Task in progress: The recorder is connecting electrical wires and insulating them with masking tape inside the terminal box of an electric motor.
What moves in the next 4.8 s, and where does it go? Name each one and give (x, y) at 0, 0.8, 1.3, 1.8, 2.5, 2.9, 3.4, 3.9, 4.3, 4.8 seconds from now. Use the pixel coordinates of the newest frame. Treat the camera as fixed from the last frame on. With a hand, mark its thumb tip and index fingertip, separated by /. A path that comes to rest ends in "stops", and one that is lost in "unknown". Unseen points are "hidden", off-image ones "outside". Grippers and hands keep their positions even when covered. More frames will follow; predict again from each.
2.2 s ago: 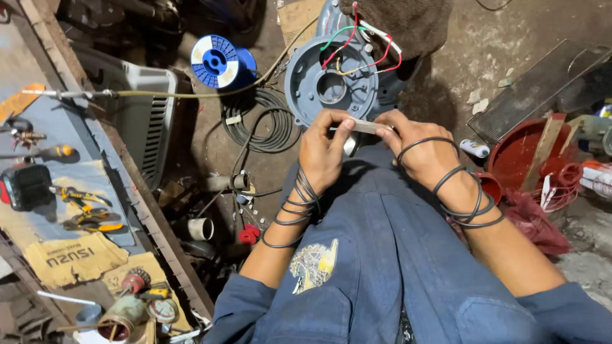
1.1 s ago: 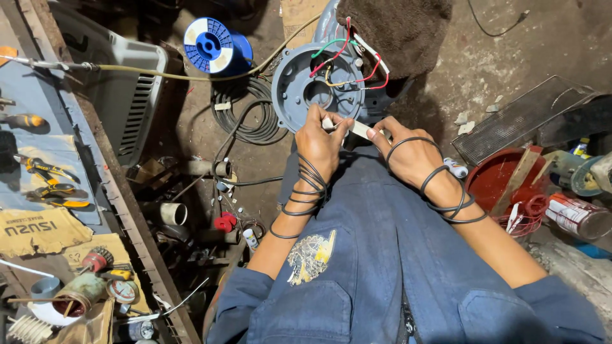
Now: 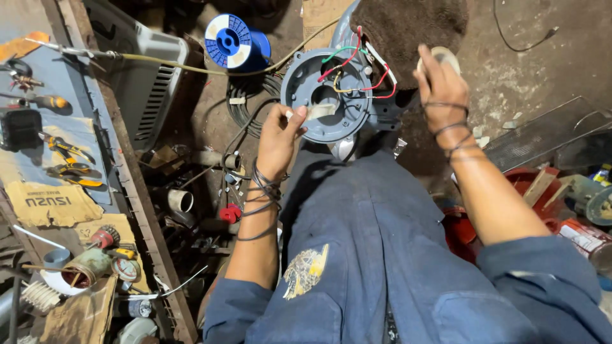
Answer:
masking tape roll: (441, 63) (405, 41) (405, 41) (405, 41) hidden hidden hidden hidden hidden hidden
strip of masking tape: (318, 112) (338, 150) (381, 129) (370, 102) (369, 104) (371, 94) (371, 98) (366, 93) (365, 94) (366, 83)
red wire spliced to a black lead: (387, 96) (387, 96) (395, 94) (402, 87) (404, 84) (406, 86) (408, 81) stops
left hand: (300, 112)/(295, 121) (334, 130)/(341, 143) (348, 102)/(354, 89) (346, 89)/(347, 79) (347, 92)/(358, 77) (350, 89)/(356, 82) (347, 87)/(345, 77) (347, 87)/(350, 72) (346, 90)/(354, 77) (354, 88)/(352, 77)
right hand: (417, 70)/(422, 47) (344, 160)/(348, 155) (384, 130)/(386, 131) (372, 101)/(372, 102) (367, 94)/(368, 97) (377, 99)/(378, 98) (374, 100)/(375, 99) (368, 93)/(371, 95) (367, 95)/(369, 95) (370, 86)/(375, 83)

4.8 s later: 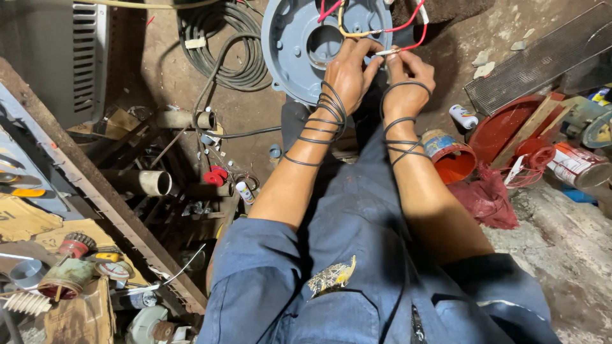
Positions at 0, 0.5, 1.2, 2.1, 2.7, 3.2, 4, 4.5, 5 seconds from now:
strip of masking tape: (387, 54) (394, 38) (385, 35) (397, 76) (395, 76) (396, 49) (393, 66) (398, 66) (393, 74)
right hand: (392, 57)/(398, 53) (433, 33)/(408, 28) (428, 46)/(427, 42) (401, 80)/(403, 79) (400, 83)/(402, 82) (403, 54)/(402, 40) (402, 55)/(414, 46) (436, 72)/(410, 78) (401, 83)/(396, 86)

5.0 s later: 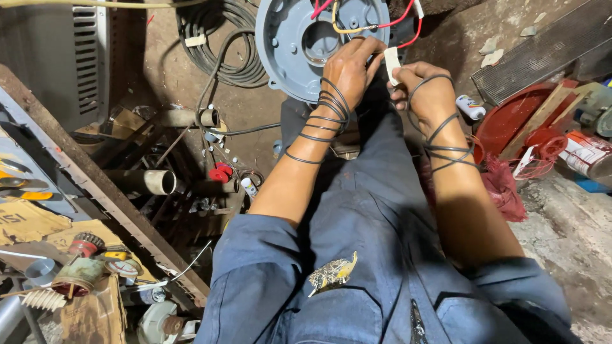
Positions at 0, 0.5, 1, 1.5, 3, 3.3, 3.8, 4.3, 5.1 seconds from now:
strip of masking tape: (392, 63) (394, 65) (392, 47) (394, 44) (394, 60) (400, 56) (398, 52) (399, 52) (395, 61)
left hand: (380, 55)/(379, 47) (379, 56)/(378, 50) (381, 61)/(380, 51) (377, 62)/(376, 53) (379, 55)/(374, 51) (380, 56)/(379, 45) (387, 66)/(382, 63) (388, 65)/(381, 61) (385, 59)/(380, 54)
right hand: (400, 72)/(395, 75) (402, 72)/(401, 76) (401, 49)/(397, 43) (444, 35)/(409, 25) (401, 64)/(400, 69) (411, 64)/(413, 67) (406, 56)/(402, 40) (419, 53)/(427, 47) (402, 66)/(396, 72)

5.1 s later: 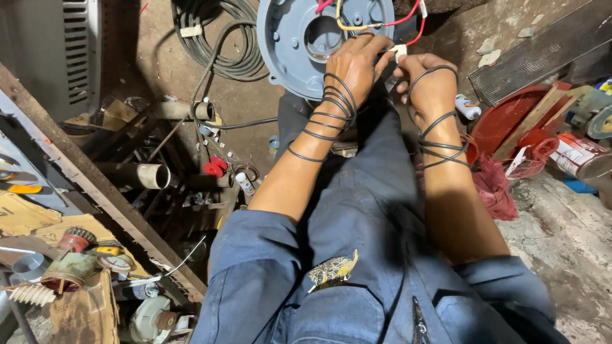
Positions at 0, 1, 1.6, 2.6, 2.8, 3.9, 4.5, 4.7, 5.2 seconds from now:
strip of masking tape: (400, 53) (403, 40) (404, 46) (406, 40) (403, 41) (391, 50) stops
red wire spliced to a black lead: (416, 39) (422, 37) (424, 30) (424, 36) (421, 37) (410, 43) (410, 39) (412, 40) (414, 39)
right hand: (407, 59)/(400, 64) (435, 38)/(430, 24) (427, 33)/(410, 59) (412, 40)/(411, 24) (440, 34)/(420, 24) (411, 48)/(411, 45) (405, 44)/(400, 38) (393, 55)/(392, 26) (396, 53)/(403, 26)

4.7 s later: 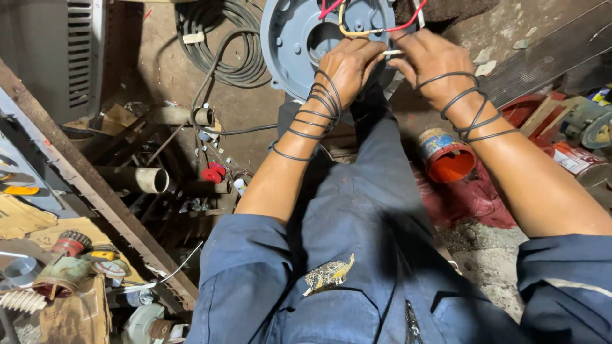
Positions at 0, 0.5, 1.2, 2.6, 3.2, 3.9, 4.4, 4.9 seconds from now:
red wire spliced to a black lead: (413, 46) (415, 44) (407, 43) (415, 46) (426, 47) (435, 31) (434, 34) (450, 15)
white insulating sleeve: (420, 14) (420, 14) (422, 20) (426, 27) (422, 33) (418, 39) (427, 33) (435, 26)
left hand: (380, 56)/(382, 47) (380, 55)/(379, 47) (384, 52)/(377, 50) (373, 57)/(376, 47) (378, 61)/(378, 51) (408, 41)/(416, 34) (396, 21)/(401, 14) (387, 12)/(397, 18)
right hand: (393, 60)/(393, 31) (397, 58)/(405, 31) outside (419, 41)/(418, 40) (428, 53)/(416, 43) (432, 39)/(414, 30) (441, 20)/(426, 17) (456, 13)/(439, 8)

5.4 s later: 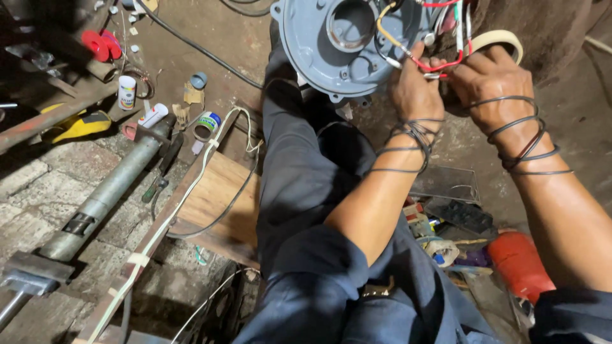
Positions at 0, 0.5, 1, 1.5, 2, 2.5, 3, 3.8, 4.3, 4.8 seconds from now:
masking tape roll: (494, 53) (494, 53) (494, 53) (481, 7) (438, 13) outside outside (316, 6) (463, 3) outside
strip of masking tape: hidden hidden hidden hidden hidden hidden outside outside outside (329, 1)
red wire spliced to a black lead: (447, 76) (442, 81) (447, 69) outside stops
white insulating sleeve: (431, 75) (426, 78) (393, 59) outside stops
left hand: (415, 49)/(420, 49) (393, 37)/(405, 41) (366, 36)/(385, 36) (211, 116)/(186, 124) outside outside outside outside outside outside
right hand: (454, 79)/(446, 63) (454, 80)/(450, 72) (451, 76)/(476, 39) (466, 39)/(477, 9) (423, 48)/(428, 41) outside outside outside outside (313, 13)/outside

